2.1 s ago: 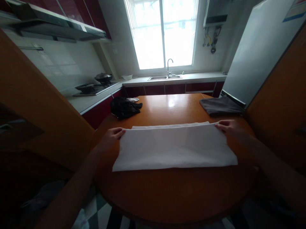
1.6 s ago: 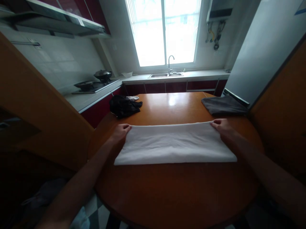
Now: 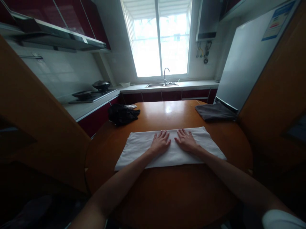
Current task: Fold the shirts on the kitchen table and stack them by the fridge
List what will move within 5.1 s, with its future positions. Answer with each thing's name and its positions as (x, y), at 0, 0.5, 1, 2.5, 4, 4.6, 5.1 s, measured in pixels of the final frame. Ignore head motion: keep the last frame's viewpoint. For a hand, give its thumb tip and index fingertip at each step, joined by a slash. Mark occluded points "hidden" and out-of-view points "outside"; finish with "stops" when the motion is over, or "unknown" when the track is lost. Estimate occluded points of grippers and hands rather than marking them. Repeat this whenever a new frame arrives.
left hand: (170, 140)/(169, 133) (170, 140)/(169, 133) (170, 140)/(169, 133) (167, 148)/(169, 139) (154, 138)/(154, 132) (148, 134)/(145, 128) (157, 138)/(157, 130)
right hand: (175, 138)/(177, 131) (192, 129)/(194, 124) (186, 135)/(186, 129) (175, 145)/(174, 136) (176, 136)/(177, 130) (203, 128)/(207, 132) (205, 135)/(208, 134)

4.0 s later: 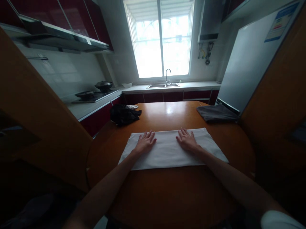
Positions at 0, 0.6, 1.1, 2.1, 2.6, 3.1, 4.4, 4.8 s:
white shirt: (170, 149) (173, 148) (168, 149) (160, 150) (163, 149) (147, 148) (145, 150) (146, 150)
left hand: (155, 139)/(155, 133) (149, 135)/(146, 129) (158, 139)/(158, 131) (176, 148)/(174, 134) (168, 141)/(164, 129) (138, 137)/(140, 125) (131, 149)/(132, 139) (130, 150)/(132, 139)
right hand: (177, 137)/(178, 131) (204, 130)/(209, 134) (206, 136)/(210, 135) (174, 138)/(172, 135) (182, 132)/(178, 131) (162, 156)/(158, 151) (159, 166)/(151, 165) (158, 167)/(150, 167)

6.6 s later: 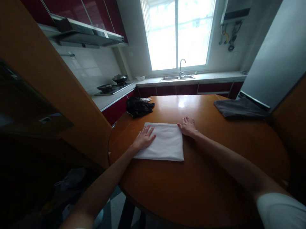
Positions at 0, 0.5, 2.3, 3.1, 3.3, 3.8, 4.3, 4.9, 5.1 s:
white shirt: (162, 141) (162, 141) (160, 141) (177, 118) (200, 106) (240, 97) (241, 102) (237, 108) (235, 108)
left hand: (155, 135)/(153, 128) (155, 135)/(153, 128) (148, 129)/(144, 127) (161, 110)/(157, 103) (183, 101)/(180, 93) (222, 91)/(221, 85) (224, 96)/(222, 89) (219, 102)/(217, 97) (219, 103)/(218, 97)
right hand: (177, 125)/(181, 119) (166, 154)/(165, 142) (185, 133)/(182, 131) (202, 112)/(197, 110) (226, 103)/(223, 99) (268, 86)/(264, 85) (265, 91)/(262, 89) (247, 99)/(247, 98) (245, 100)/(247, 96)

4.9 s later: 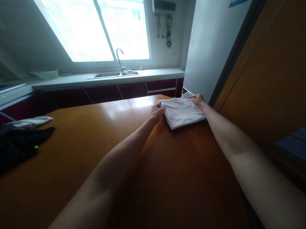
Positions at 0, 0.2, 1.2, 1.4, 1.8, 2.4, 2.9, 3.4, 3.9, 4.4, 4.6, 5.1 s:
black Nike T-shirt: (17, 145) (17, 145) (17, 145) (17, 145) (17, 145) (17, 145) (17, 145) (9, 150) (12, 156) (66, 154) (71, 152) (107, 157)
left hand: (165, 109)/(162, 102) (165, 110)/(163, 102) (175, 130)/(175, 120) (152, 142)/(154, 131) (102, 178)/(108, 160) (59, 178)/(66, 167) outside outside (26, 191)/(35, 168) (53, 183)/(66, 168) (64, 182)/(71, 171) (33, 182)/(48, 170)
right hand: (190, 101)/(190, 99) (188, 101)/(189, 97) (174, 113)/(171, 101) (156, 135)/(151, 121) (120, 170)/(110, 163) (117, 178)/(115, 171) (119, 177)/(116, 169) (118, 177)/(116, 170) (119, 176)/(117, 169) (117, 176)/(114, 167) (108, 182)/(105, 172) (136, 150)/(135, 143)

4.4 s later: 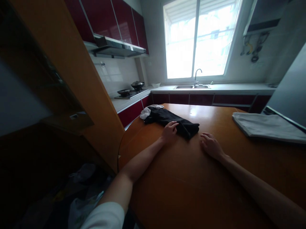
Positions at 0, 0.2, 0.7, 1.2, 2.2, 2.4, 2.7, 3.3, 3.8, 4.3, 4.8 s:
black Nike T-shirt: (173, 122) (174, 122) (191, 132) (190, 131) (192, 150) (193, 151) (192, 151) (193, 148) (196, 148) (199, 138) (197, 133)
left hand: (176, 129)/(180, 125) (177, 131)/(178, 129) (171, 125)/(174, 123) (165, 127)/(166, 122) (149, 145)/(157, 136) (157, 135)/(161, 131) (170, 134)/(173, 130) (177, 146)/(174, 147) (181, 134)/(184, 130) (180, 127)/(179, 127) (177, 128)/(177, 127)
right hand: (202, 141)/(199, 136) (200, 139)/(197, 135) (215, 133)/(213, 130) (220, 134)/(219, 130) (251, 190)/(245, 186) (228, 172)/(224, 174) (206, 180)/(201, 167) (234, 145)/(225, 144) (205, 167)/(202, 155) (225, 135)/(223, 134) (221, 137)/(221, 136)

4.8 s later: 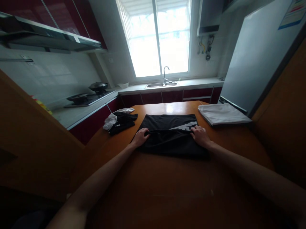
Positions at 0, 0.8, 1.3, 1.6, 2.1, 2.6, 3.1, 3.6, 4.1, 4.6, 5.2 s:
black Nike T-shirt: (170, 134) (168, 133) (169, 151) (169, 149) (167, 148) (171, 148) (172, 145) (169, 150) stops
left hand: (150, 133)/(150, 132) (136, 148)/(140, 138) (133, 163)/(135, 158) (150, 161)/(149, 158) (106, 150)/(105, 149) (137, 165)/(141, 164) (146, 170)/(150, 168) (144, 179)/(152, 163) (146, 144)/(146, 137) (151, 124)/(149, 120) (152, 115)/(149, 113)
right hand: (191, 132)/(191, 132) (200, 154)/(197, 154) (185, 164)/(187, 162) (189, 162)/(184, 156) (180, 158)/(182, 155) (219, 157)/(216, 142) (219, 168)/(207, 164) (186, 198)/(177, 173) (192, 152)/(196, 142) (186, 127)/(188, 122) (185, 113)/(188, 110)

